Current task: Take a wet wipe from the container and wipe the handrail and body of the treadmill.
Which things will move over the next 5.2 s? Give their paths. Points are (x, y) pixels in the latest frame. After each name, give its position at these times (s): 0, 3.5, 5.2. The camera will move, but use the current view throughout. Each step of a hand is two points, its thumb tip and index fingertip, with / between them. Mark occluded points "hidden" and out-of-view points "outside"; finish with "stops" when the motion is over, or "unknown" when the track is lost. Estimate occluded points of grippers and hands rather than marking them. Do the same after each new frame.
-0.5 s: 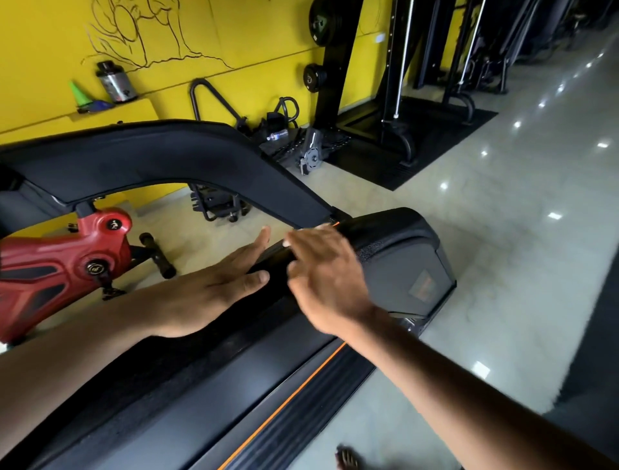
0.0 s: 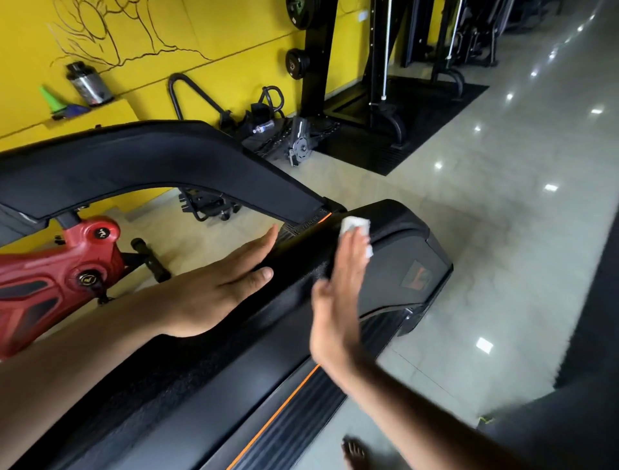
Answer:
white wet wipe: (355, 231) (424, 207) hidden
left hand: (275, 266)/(278, 224) (392, 234)/(393, 193) unknown
right hand: (316, 282)/(339, 241) (423, 219)/(425, 213) unknown

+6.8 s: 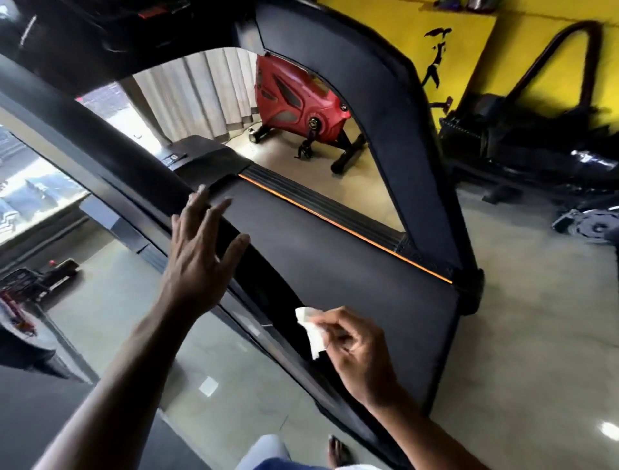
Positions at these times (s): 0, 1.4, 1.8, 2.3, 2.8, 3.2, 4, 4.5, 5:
white wet wipe: (311, 328) outside outside (464, 280) (332, 267) (287, 288) (260, 269) (234, 230) (235, 236)
left hand: (250, 242)/(235, 207) outside (504, 348)/(444, 315) (299, 269)/(255, 248) (229, 228)/(206, 199) (231, 234)/(204, 199) (231, 234)/(203, 200) (226, 228)/(191, 206) (226, 227)/(192, 206)
right hand: (330, 330)/(320, 326) outside outside (464, 279)/(458, 271) (332, 267)/(322, 261) (290, 293)/(281, 286) (257, 262)/(255, 262) (236, 231)/(232, 231) (232, 231)/(231, 234)

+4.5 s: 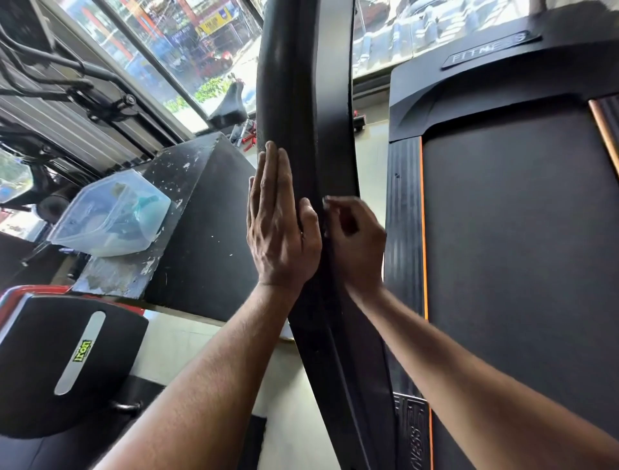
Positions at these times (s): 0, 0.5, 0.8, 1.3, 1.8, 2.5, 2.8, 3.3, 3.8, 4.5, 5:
white wet wipe: (327, 206) (328, 212) (357, 210) (354, 164) (340, 208) (327, 75) (348, 135) (346, 113) (346, 93) (328, 28) outside
left hand: (297, 201)/(275, 155) (297, 201)/(275, 156) (299, 201)/(276, 156) (305, 197)/(281, 153) (308, 111)/(282, 60) (301, 78)/(287, 42) (302, 80)/(287, 45) (299, 81)/(287, 44) (304, 86)/(287, 46) outside outside
right hand: (327, 209)/(324, 206) (328, 206)/(326, 207) (357, 208)/(356, 215) (346, 176)/(342, 170) (328, 209)/(322, 193) (327, 106)/(324, 68) (348, 151)/(346, 127) (342, 113)/(343, 116) (349, 88)/(346, 93) (323, 18)/(328, 30) outside

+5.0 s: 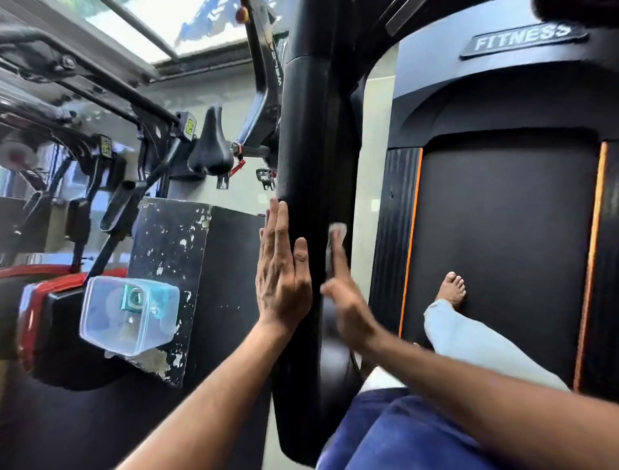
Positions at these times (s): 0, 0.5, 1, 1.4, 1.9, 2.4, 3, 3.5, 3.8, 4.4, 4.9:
white wet wipe: (337, 235) (352, 177) (351, 166) (354, 157) (353, 156) (348, 204) (341, 223) (332, 263) (335, 309) (339, 374) (427, 375)
left hand: (296, 240)/(278, 206) (306, 182)/(299, 144) (303, 185)/(300, 146) (302, 185)/(300, 146) (303, 184)/(300, 146) (302, 183)/(299, 146) (299, 258)/(293, 221) (295, 254)/(289, 218) unknown
right hand: (319, 288)/(331, 231) (342, 216)/(347, 188) (339, 188)/(334, 166) (346, 172)/(350, 146) (340, 189)/(350, 167) (346, 222)/(344, 205) (337, 242)/(325, 232) (332, 325)/(334, 283) unknown

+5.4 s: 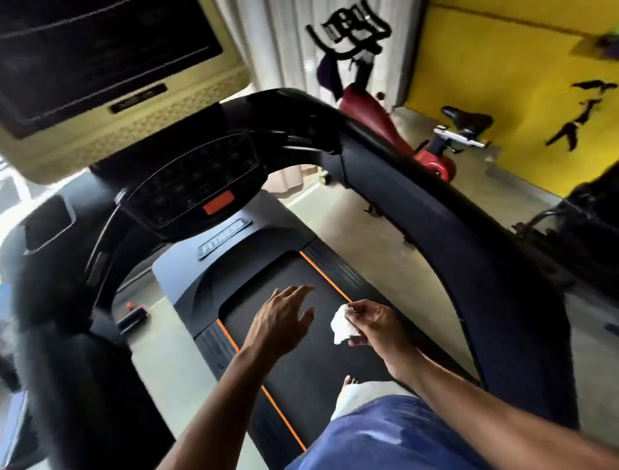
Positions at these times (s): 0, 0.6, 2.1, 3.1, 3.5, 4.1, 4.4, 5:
white wet wipe: (342, 325) (424, 292) outside outside outside outside (571, 303) (492, 299)
left hand: (312, 304)/(312, 281) (411, 270)/(419, 261) outside (565, 336)/(560, 321) (561, 336)/(559, 315) (563, 325)/(551, 321) (560, 323)/(545, 324) (561, 321)/(546, 321)
right hand: (347, 313)/(344, 314) (432, 285)/(430, 286) outside outside outside outside (571, 304)/(573, 305) (492, 301)/(492, 303)

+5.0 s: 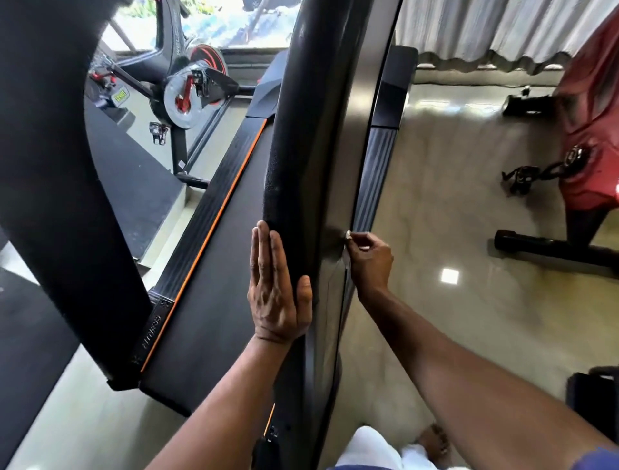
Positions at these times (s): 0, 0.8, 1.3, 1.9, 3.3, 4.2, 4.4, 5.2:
white wet wipe: (348, 236) (334, 248) (337, 241) (330, 237) (360, 105) (363, 59) (381, 47) outside
left hand: (302, 268)/(272, 229) (302, 268)/(272, 230) (297, 248)/(272, 206) (305, 188)/(304, 141) (327, 104)/(318, 41) outside outside outside
right hand: (345, 237)/(344, 240) (319, 302)/(325, 254) (326, 261)/(331, 228) (331, 234)/(327, 221) (363, 120)/(361, 101) (358, 81)/(360, 51) (379, 54)/(378, 40) (378, 19)/outside

